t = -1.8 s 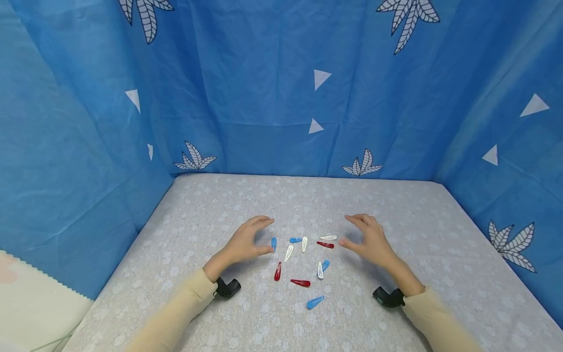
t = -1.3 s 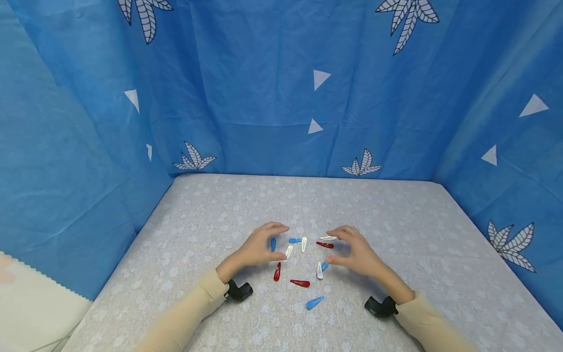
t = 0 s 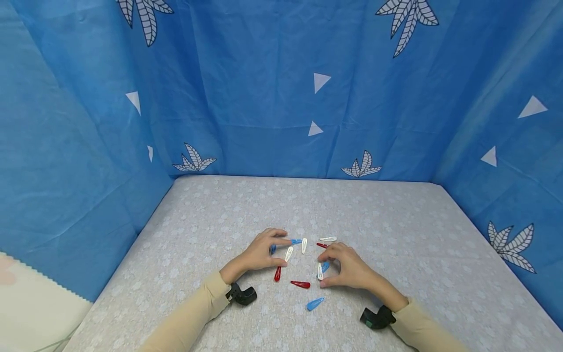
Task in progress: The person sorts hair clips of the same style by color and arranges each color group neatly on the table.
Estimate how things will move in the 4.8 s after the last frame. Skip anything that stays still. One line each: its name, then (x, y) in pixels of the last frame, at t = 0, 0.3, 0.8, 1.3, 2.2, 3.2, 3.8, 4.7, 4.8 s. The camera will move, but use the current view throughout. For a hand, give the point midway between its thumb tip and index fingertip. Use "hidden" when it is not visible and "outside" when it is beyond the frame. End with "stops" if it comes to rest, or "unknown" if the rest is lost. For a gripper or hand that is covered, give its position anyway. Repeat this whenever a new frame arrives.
white hair clip: (289, 254) (289, 254) (289, 254) (288, 254) (284, 244) (277, 216) stops
white hair clip: (319, 272) (319, 272) (319, 272) (320, 272) (317, 251) (297, 215) (288, 211) (283, 216) (283, 216)
left hand: (290, 256) (290, 257) (290, 258) (290, 257) (285, 248) (277, 218) stops
right hand: (318, 276) (318, 277) (318, 277) (318, 276) (316, 254) (295, 216) (286, 213) (281, 219) (281, 219)

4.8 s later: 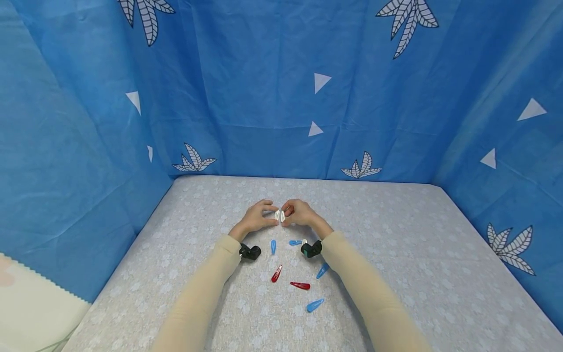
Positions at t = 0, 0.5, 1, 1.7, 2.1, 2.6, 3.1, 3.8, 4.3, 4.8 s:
right hand: (280, 220) (280, 220) (280, 219) (295, 222) (304, 238) (303, 246) (301, 250) (302, 251) (302, 250) (302, 244)

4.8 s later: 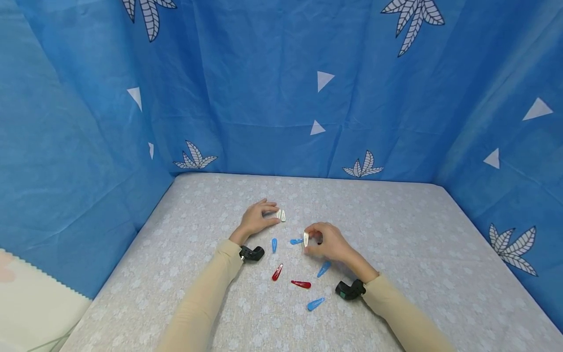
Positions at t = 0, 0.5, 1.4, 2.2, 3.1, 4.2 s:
white hair clip: (306, 240) (305, 226) (291, 209) (288, 212) stops
right hand: (304, 243) (303, 229) (290, 212) (287, 214) (287, 217) (297, 215)

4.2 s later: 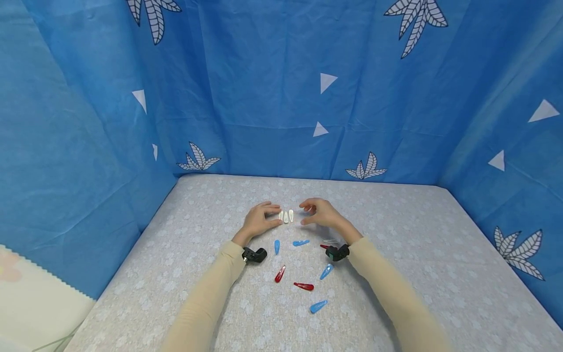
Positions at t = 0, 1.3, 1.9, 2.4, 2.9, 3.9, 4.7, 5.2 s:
white hair clip: (331, 242) (331, 242) (333, 240) (332, 241) (331, 241) (326, 221) (302, 208) (297, 212)
right hand: (300, 216) (338, 249) (334, 244) (331, 245) (331, 245) (326, 225) (301, 210) (296, 214)

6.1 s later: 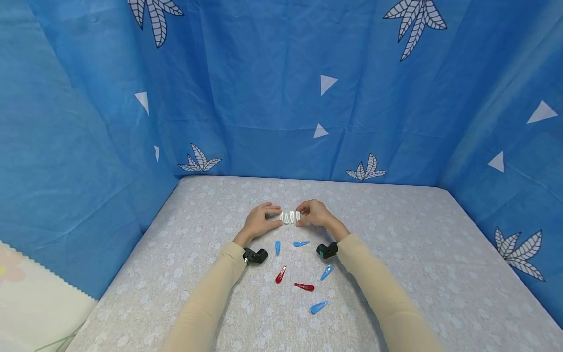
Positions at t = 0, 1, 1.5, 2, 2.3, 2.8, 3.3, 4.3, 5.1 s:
right hand: (295, 219) (299, 217) (305, 223) (309, 233) (308, 242) (307, 251) (307, 250) (302, 248) (303, 241)

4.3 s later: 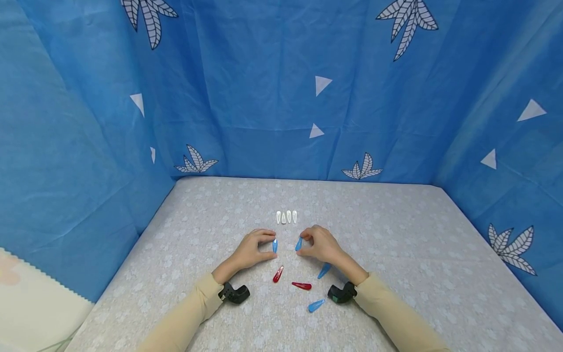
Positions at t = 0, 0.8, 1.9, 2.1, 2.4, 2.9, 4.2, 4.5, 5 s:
blue hair clip: (274, 245) (274, 241) (276, 231) stops
blue hair clip: (299, 244) (300, 238) (284, 233) stops
left hand: (276, 247) (275, 244) (277, 234) stops
right hand: (298, 247) (299, 240) (283, 235) (282, 235) (281, 236) (281, 236) (299, 237) (314, 245) (325, 266)

